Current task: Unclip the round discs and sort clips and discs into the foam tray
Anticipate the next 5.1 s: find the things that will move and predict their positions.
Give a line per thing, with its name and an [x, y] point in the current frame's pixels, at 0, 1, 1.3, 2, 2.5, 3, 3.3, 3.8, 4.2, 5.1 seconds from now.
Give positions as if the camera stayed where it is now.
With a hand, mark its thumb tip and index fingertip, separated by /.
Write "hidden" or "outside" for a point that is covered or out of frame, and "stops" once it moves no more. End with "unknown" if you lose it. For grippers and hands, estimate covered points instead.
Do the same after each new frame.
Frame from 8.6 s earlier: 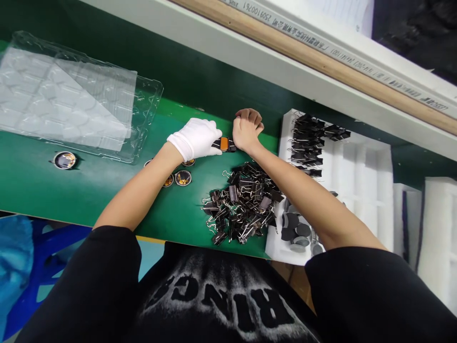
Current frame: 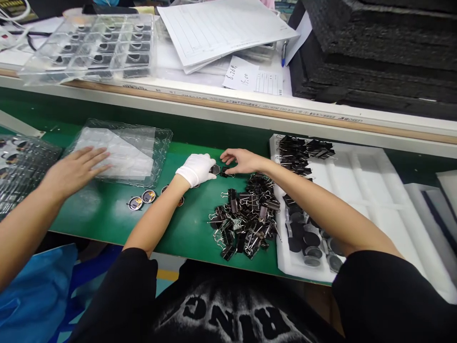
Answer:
dark grey round disc: [215, 170] [220, 170] [221, 170] [270, 182] [335, 150] [321, 151] hidden hidden hidden hidden
black binder clip: hidden [216, 170] [218, 170] [260, 181] [326, 148] [313, 149] hidden hidden hidden hidden
black binder clip: [224, 172] [225, 171] [227, 172] [279, 182] [346, 152] [329, 152] hidden hidden hidden hidden
left hand: [214, 172]/[211, 165] [220, 177]/[221, 167] [221, 177]/[221, 167] [271, 188]/[248, 189] [242, 176]/[235, 165] [229, 174]/[229, 168] [225, 176]/[226, 168] [223, 174]/[224, 168] [221, 174]/[223, 167] [195, 188]/[191, 174]
right hand: [225, 174]/[219, 161] [230, 151]/[230, 151] [228, 150]/[229, 151] [276, 193]/[282, 198] [337, 157]/[336, 151] [324, 159]/[328, 150] [340, 174]/[337, 172] [333, 156]/[329, 155] [338, 172]/[336, 167] [222, 172]/[220, 176]

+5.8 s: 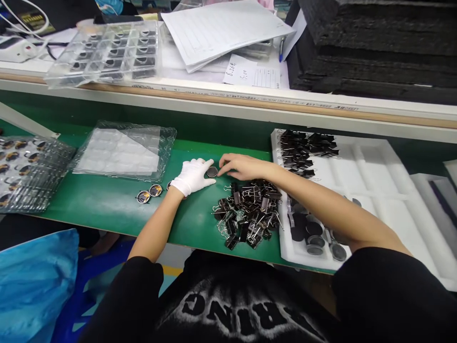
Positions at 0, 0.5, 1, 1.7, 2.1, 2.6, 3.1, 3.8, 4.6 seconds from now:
dark grey round disc: [212, 171] [212, 171] [221, 169] [227, 165] [228, 166] [220, 171] [218, 169] [225, 168] [229, 166]
black binder clip: hidden [234, 165] [233, 167] [233, 166] [233, 165] [213, 161] [212, 169] [220, 169] [225, 168]
black binder clip: hidden hidden hidden hidden hidden [237, 195] [234, 164] stops
left hand: [214, 179]/[211, 164] [218, 176]/[206, 165] [224, 174]/[220, 167] [227, 173]/[229, 155] [230, 173]/[228, 151] [214, 176]/[219, 163] [219, 174]/[213, 165] [227, 175]/[218, 165] [233, 173]/[223, 166]
right hand: [228, 176]/[217, 179] [236, 159]/[240, 165] [231, 144]/[232, 141] [234, 145]/[236, 140] [238, 137]/[238, 137] [241, 193]/[234, 200] [237, 157]/[235, 158] [232, 143]/[234, 138] [233, 142]/[234, 138]

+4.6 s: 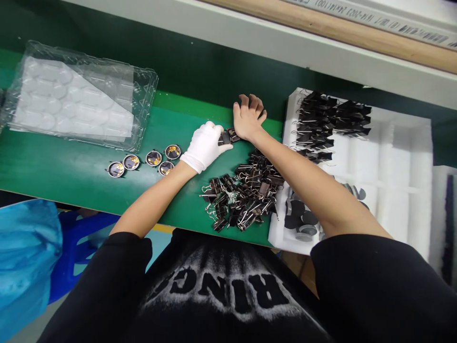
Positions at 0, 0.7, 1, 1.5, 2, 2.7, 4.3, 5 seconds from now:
dark grey round disc: [226, 137] [223, 135] [228, 140] [261, 166] [264, 162] [275, 173] hidden hidden
black binder clip: [220, 139] [216, 136] [220, 140] [250, 165] [251, 159] [262, 169] hidden hidden
black binder clip: [233, 135] [232, 135] [237, 139] [275, 167] [278, 165] [289, 178] hidden hidden
left hand: [230, 147]/[218, 136] [224, 142]/[219, 126] [217, 121]/[216, 146] [256, 146]/[235, 164] [260, 170]/[258, 159] [277, 182]/[268, 170] [214, 141]/[214, 138] [193, 167]/[188, 149]
right hand: [235, 103]/[236, 98] [235, 93]/[228, 102] [235, 145]/[235, 135] [267, 179]/[260, 165] [274, 180]/[267, 163] [281, 193]/[272, 176] unknown

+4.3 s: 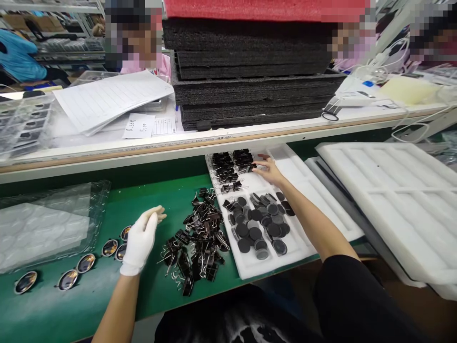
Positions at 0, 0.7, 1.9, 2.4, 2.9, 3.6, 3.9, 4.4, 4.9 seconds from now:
round metal-rimmed case: hidden hidden [165, 226] [173, 212] [175, 210] hidden hidden hidden hidden
dark grey round disc: hidden hidden [183, 203] [173, 209] [174, 207] [171, 204] [169, 204] [173, 203] [172, 201]
left hand: [156, 213]/[161, 209] [147, 240]/[139, 227] [167, 232]/[161, 223] [178, 214]/[170, 207] [179, 214]/[172, 198] [174, 208]/[166, 194] [173, 209]/[167, 193] [175, 207]/[168, 191] [175, 205]/[165, 190]

